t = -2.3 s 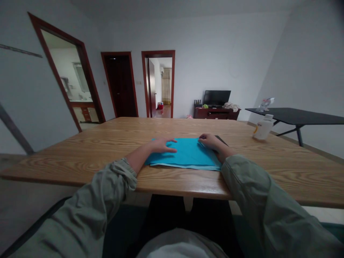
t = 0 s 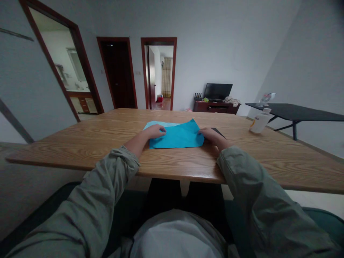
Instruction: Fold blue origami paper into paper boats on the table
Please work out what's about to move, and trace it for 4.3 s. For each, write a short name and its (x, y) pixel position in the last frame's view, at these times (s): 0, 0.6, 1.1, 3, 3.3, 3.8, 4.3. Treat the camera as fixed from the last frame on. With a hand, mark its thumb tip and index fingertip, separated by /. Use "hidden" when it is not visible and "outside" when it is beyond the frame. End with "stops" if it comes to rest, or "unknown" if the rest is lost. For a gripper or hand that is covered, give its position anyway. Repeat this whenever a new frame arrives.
left hand: (166, 134)/(166, 133) (170, 141)/(170, 137) (162, 136)/(164, 135) (160, 128)/(161, 127) (169, 137)/(168, 130) (167, 136)/(168, 125) (172, 127)/(170, 125)
right hand: (197, 133)/(198, 135) (186, 124)/(179, 124) (183, 130)/(180, 127) (174, 142)/(174, 137) (179, 137)/(180, 132) (185, 137)/(185, 136) (190, 129)/(190, 127)

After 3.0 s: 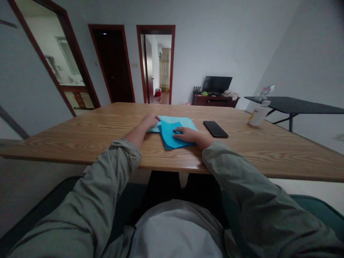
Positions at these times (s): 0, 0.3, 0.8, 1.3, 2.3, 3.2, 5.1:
bright blue origami paper: (176, 135) (177, 136) (175, 136) (175, 131) (187, 144) (184, 142) (180, 128)
left hand: (159, 121)/(160, 121) (168, 131)/(167, 124) (166, 130)/(167, 119) (171, 120)/(169, 119) (188, 153)/(191, 147) (184, 138)/(185, 139) (167, 128)/(171, 121)
right hand: (173, 136)/(173, 131) (178, 131)/(179, 125) (184, 130)/(184, 129) (189, 123)/(189, 120) (193, 114)/(192, 117) (193, 112)/(190, 118) unknown

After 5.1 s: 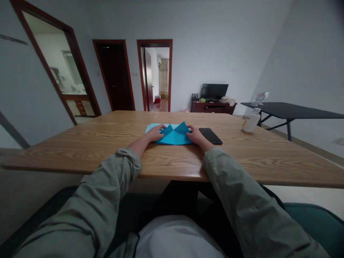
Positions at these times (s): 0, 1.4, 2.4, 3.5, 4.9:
left hand: (162, 136)/(166, 130) (172, 146)/(174, 139) (160, 139)/(158, 141) (163, 139)/(163, 134) (162, 140)/(162, 136)

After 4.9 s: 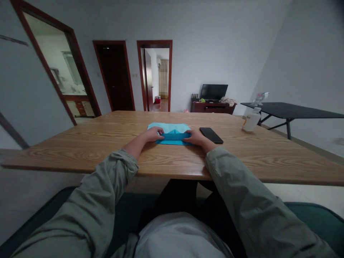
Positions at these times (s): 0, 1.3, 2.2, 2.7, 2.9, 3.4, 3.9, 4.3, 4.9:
bright blue origami paper: (174, 138) (174, 138) (174, 137) (174, 138) (169, 132) (169, 133) (171, 125) (175, 122) (173, 124)
left hand: (163, 138)/(163, 135) (165, 141)/(166, 137) (167, 140)/(166, 134) (174, 139)/(173, 138) (170, 132)/(169, 130) (170, 130)/(169, 128) (164, 122)/(160, 115) (160, 120)/(159, 118) (161, 121)/(158, 116)
right hand: (183, 140)/(184, 134) (183, 140)/(183, 135) (183, 136)/(182, 129) (177, 138)/(175, 133) (181, 129)/(183, 121) (181, 127)/(181, 124) (183, 126)/(183, 128) (187, 123)/(186, 126) (185, 125)/(185, 128)

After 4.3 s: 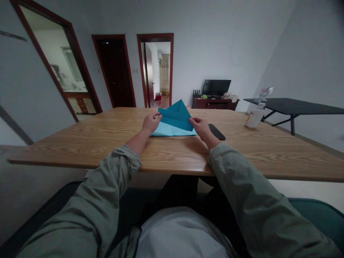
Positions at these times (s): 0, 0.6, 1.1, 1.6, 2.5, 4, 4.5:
left hand: (162, 116)/(161, 114) (163, 117)/(160, 112) (161, 115)/(154, 116) (166, 120)/(163, 118) (167, 128)/(165, 123) (164, 119)/(162, 115) (165, 119)/(164, 120)

